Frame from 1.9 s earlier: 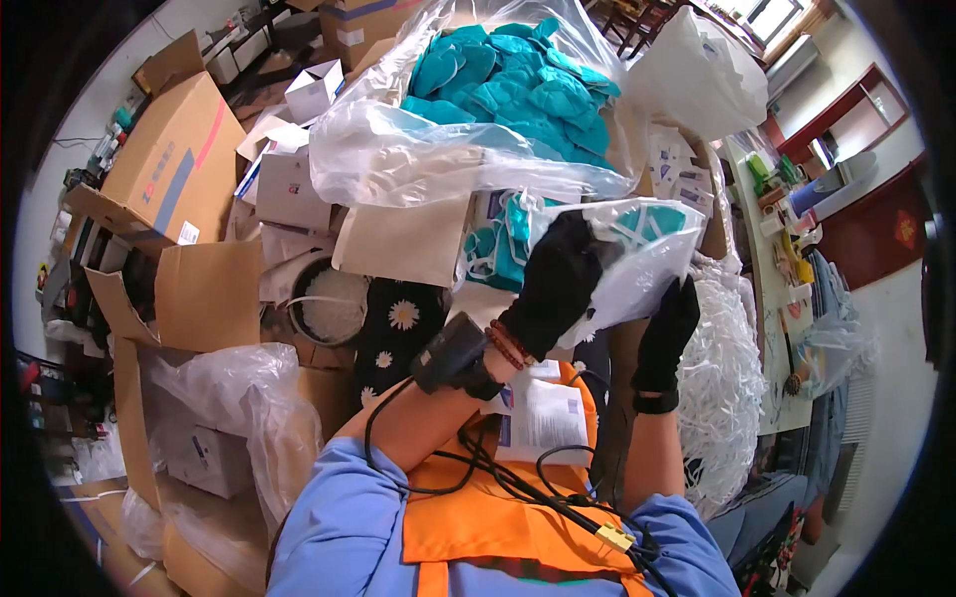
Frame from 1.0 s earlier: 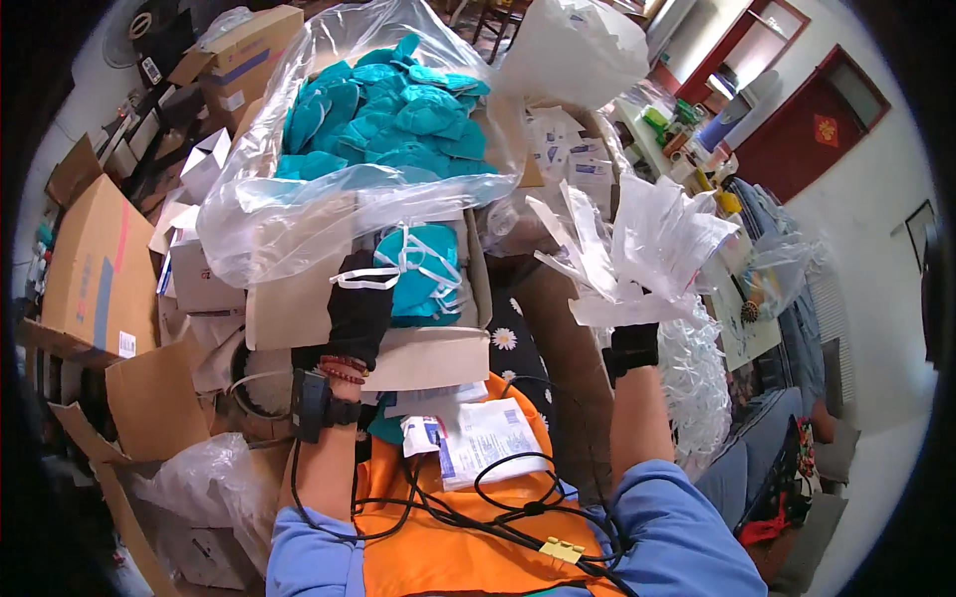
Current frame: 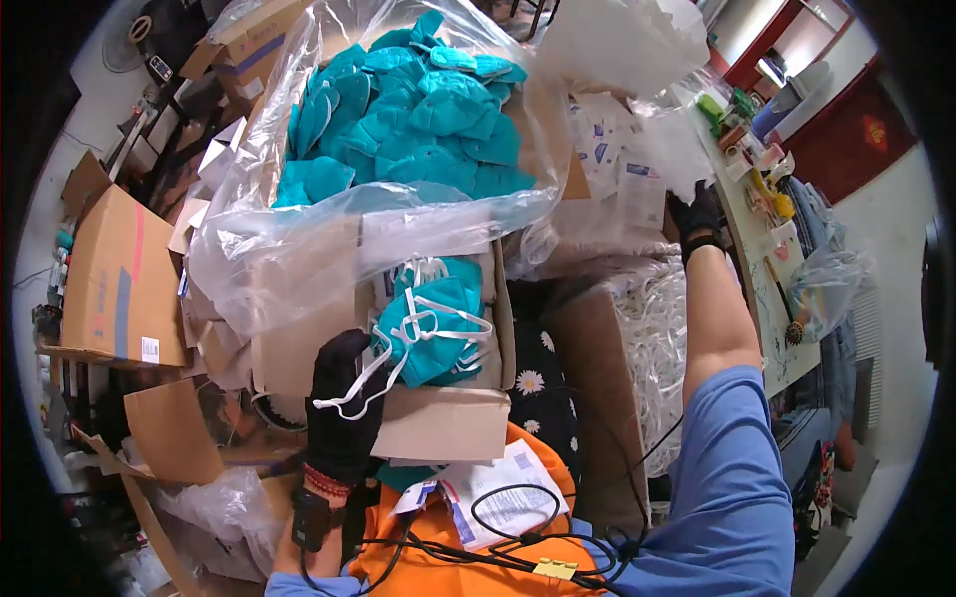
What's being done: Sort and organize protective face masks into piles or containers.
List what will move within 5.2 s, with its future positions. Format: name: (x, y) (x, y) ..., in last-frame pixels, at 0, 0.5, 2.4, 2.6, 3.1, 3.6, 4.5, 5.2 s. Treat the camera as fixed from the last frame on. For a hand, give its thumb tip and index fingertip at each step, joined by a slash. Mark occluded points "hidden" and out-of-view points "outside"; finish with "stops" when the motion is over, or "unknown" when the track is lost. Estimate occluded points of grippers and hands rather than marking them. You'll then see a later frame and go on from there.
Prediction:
bunch of white plastic mask wrappers: (669, 149) (626, 204) (626, 204) hidden hidden hidden hidden hidden
printed plastic mask wrapper: (502, 496) (502, 496) (471, 366) (530, 286) (510, 299) (515, 311) (561, 315) (525, 367)
teal face mask with white straps: (432, 328) (422, 362) (409, 510) (391, 403) (316, 468) stops
teal face mask with white straps: hidden hidden (473, 329) (540, 262) (528, 270) (529, 281) (564, 257) (514, 288)
left hand: (385, 373)/(367, 346) (348, 389)/(341, 370) (447, 404)/(456, 356) (411, 352)/(403, 307) (455, 330)/(454, 313) (470, 360)/(474, 334) (415, 328)/(393, 305) (487, 349)/(472, 323)
right hand: (669, 195)/(691, 181) (605, 402)/(602, 371) (541, 362)/(533, 344) (594, 324)/(591, 300) (581, 335)/(564, 324) (554, 338)/(553, 330) (639, 320)/(632, 299) (596, 342)/(587, 323)

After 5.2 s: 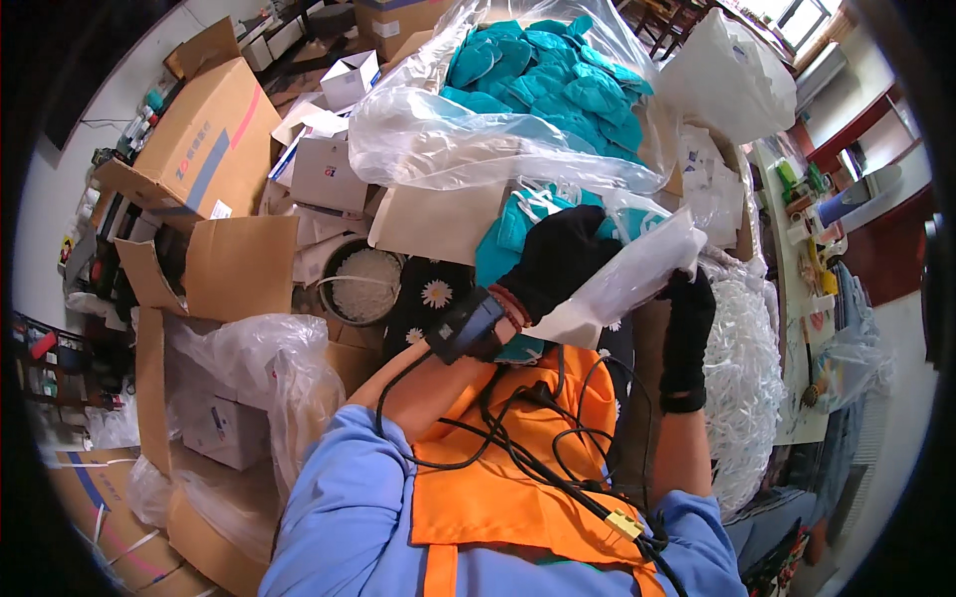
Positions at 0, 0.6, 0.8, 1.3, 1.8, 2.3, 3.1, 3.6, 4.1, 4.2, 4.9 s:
printed plastic mask wrapper: (639, 269) (762, 216) (708, 200) (708, 200) hidden hidden hidden hidden hidden hidden hidden
teal face mask with white straps: (627, 227) (562, 233) (544, 234) (544, 234) (544, 234) (532, 228) (587, 231) hidden hidden hidden hidden
folded teal face mask: (518, 349) (518, 349) (511, 356) (493, 373) (468, 285) (462, 291) (521, 304) (564, 283) (582, 244) (580, 243) (569, 252)
bunch of white elastic straps: hidden hidden hidden hidden hidden hidden (427, 339) (516, 342) (531, 329) (535, 338) (521, 356)
left hand: (616, 246)/(605, 227) (549, 230)/(541, 186) (516, 357)/(530, 343) (458, 361)/(472, 346) (433, 314)/(446, 308) (426, 288)/(435, 279) (495, 275)/(506, 245) (550, 216)/(539, 208) (572, 281)/(586, 256) (565, 294)/(574, 274) (562, 318)/(590, 279)
right hand: (686, 272)/(680, 262) (766, 257)/(772, 245) (736, 252)/(735, 245) (644, 339)/(642, 327) (630, 331)/(629, 316) (540, 260)/(533, 241) (635, 212)/(627, 194) (617, 247)/(609, 217) (623, 270)/(604, 253) (619, 269)/(612, 248) (616, 301)/(597, 311)

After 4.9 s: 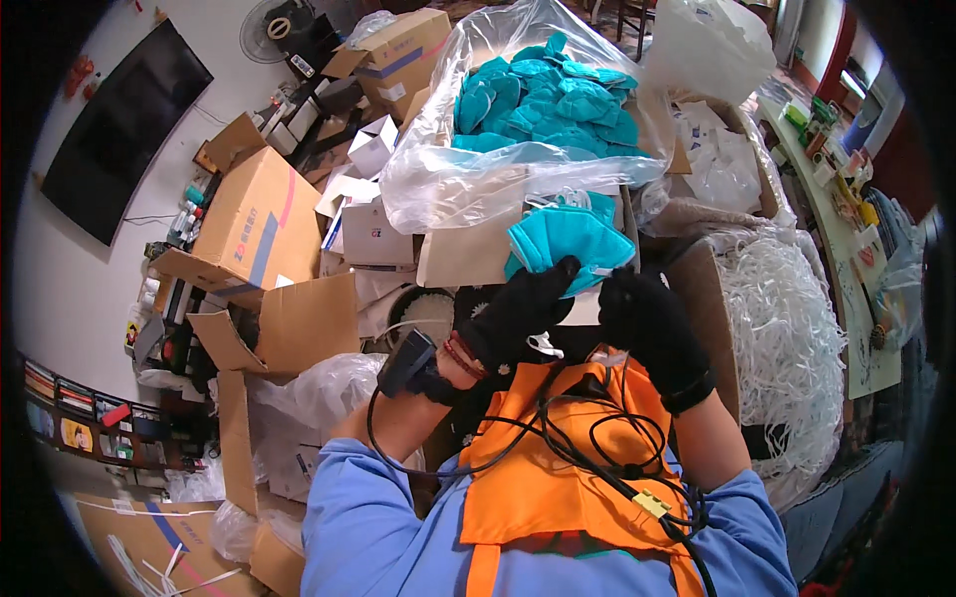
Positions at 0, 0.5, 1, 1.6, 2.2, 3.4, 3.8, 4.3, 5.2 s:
folded teal face mask: (571, 248) (558, 322) (598, 265) (578, 256) (582, 298) hidden hidden hidden hidden
bunch of white elastic straps: (547, 345) (565, 377) (582, 410) (594, 325) (625, 320) (666, 291) (669, 295) (711, 289) (700, 302)
left hand: (578, 305)/(588, 264) (573, 378)/(577, 340) (587, 275)/(635, 289) (585, 273)/(586, 251) (590, 338)/(589, 317) (657, 314)/(676, 294) (638, 328)/(638, 328) (620, 306)/(622, 288) (674, 343)/(676, 350)
right hand: (623, 279)/(609, 292) (770, 248)/(774, 229) (635, 271)/(611, 246) (612, 290)/(606, 272) (650, 285)/(643, 267) (692, 266)/(693, 216) (701, 258)/(701, 221) (757, 239)/(742, 215) (740, 241)/(728, 217)

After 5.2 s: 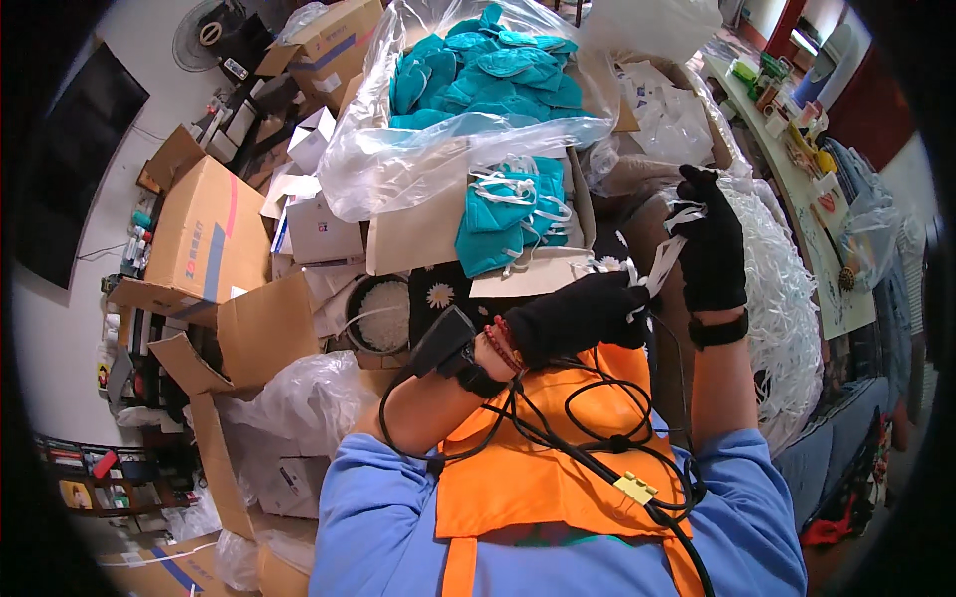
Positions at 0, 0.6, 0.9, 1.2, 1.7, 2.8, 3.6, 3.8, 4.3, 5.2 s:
bunch of white elastic straps: (665, 257) (635, 302) (604, 321) (597, 321) (597, 316) (600, 308) (604, 332) (600, 335) (600, 300) (612, 321)
left hand: (643, 302)/(646, 308) (618, 344)/(633, 332) (590, 341)/(592, 332) (589, 348)/(597, 333) (585, 346)/(593, 330) (603, 292)/(597, 291) (593, 291)/(599, 291) (591, 293)/(597, 289) (589, 298)/(595, 286) (598, 305)/(603, 291)
right hand: (700, 192)/(685, 169) (615, 310)/(601, 250) (611, 336)/(600, 319) (612, 325)/(601, 312) (613, 313)/(602, 312) (604, 304)/(599, 293) (607, 305)/(605, 298) (606, 305)/(607, 295) (613, 304)/(614, 293) (628, 300)/(614, 292)

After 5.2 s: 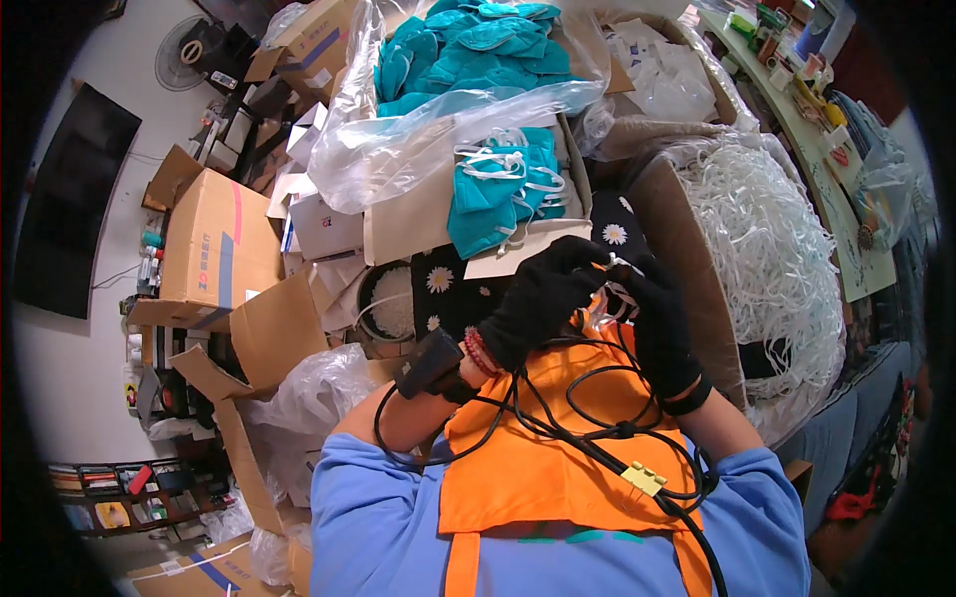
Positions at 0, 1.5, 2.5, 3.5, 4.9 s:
bunch of white elastic straps: (612, 296) (613, 295) (584, 305) (605, 314) (602, 315)
left hand: (597, 279)/(602, 264) (578, 292)/(587, 283) (585, 302)/(589, 281) (580, 297)/(600, 278) (577, 340)/(578, 340)
right hand: (628, 272)/(613, 265) (674, 267)/(669, 243) (595, 295)/(592, 286) (619, 277)/(616, 224) (609, 330)/(604, 323)

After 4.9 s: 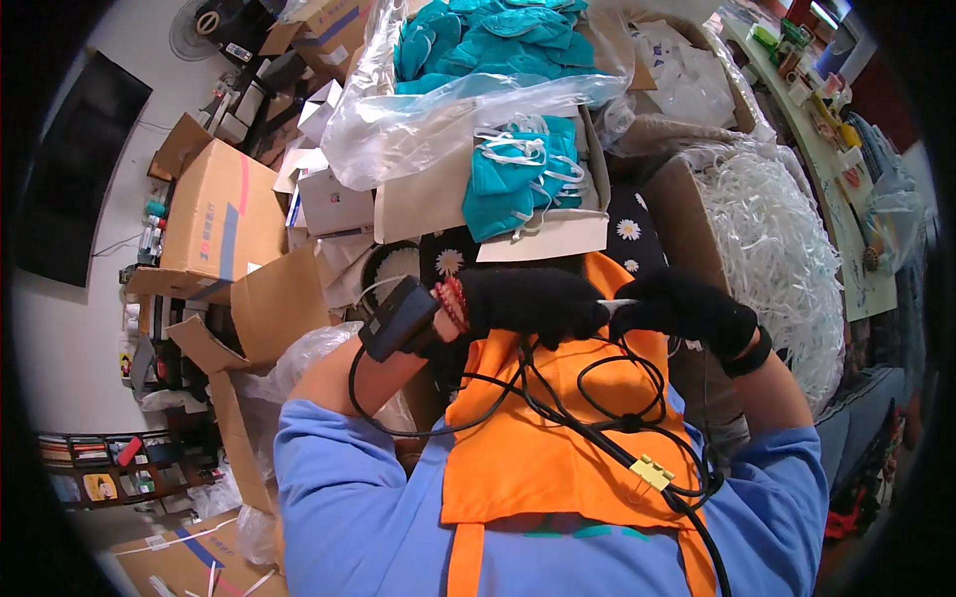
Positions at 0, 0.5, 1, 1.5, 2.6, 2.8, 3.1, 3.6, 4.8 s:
bunch of white elastic straps: (614, 307) (724, 355) hidden hidden hidden hidden hidden hidden hidden
teal face mask with white straps: hidden hidden hidden hidden (529, 181) (529, 175) (525, 188) (519, 233) (571, 164)
teal face mask with white straps: hidden hidden hidden hidden (544, 197) (555, 201) (558, 195) (619, 174) (593, 141)
left hand: (589, 331)/(589, 331) (610, 411)/(618, 404) (410, 396)/(421, 389) (383, 270)/(383, 244) (490, 191)/(493, 168) (494, 175)/(489, 154) (502, 193)/(501, 166) (512, 222)/(519, 193) (575, 191)/(585, 178)
right hand: (621, 324)/(615, 317) (689, 390)/(655, 375) (784, 288)/(760, 263) (820, 195)/(812, 168) (624, 219)/(628, 206) (628, 191)/(627, 170) (594, 182)/(590, 166) (649, 148)/(628, 137) (639, 129)/(645, 118)

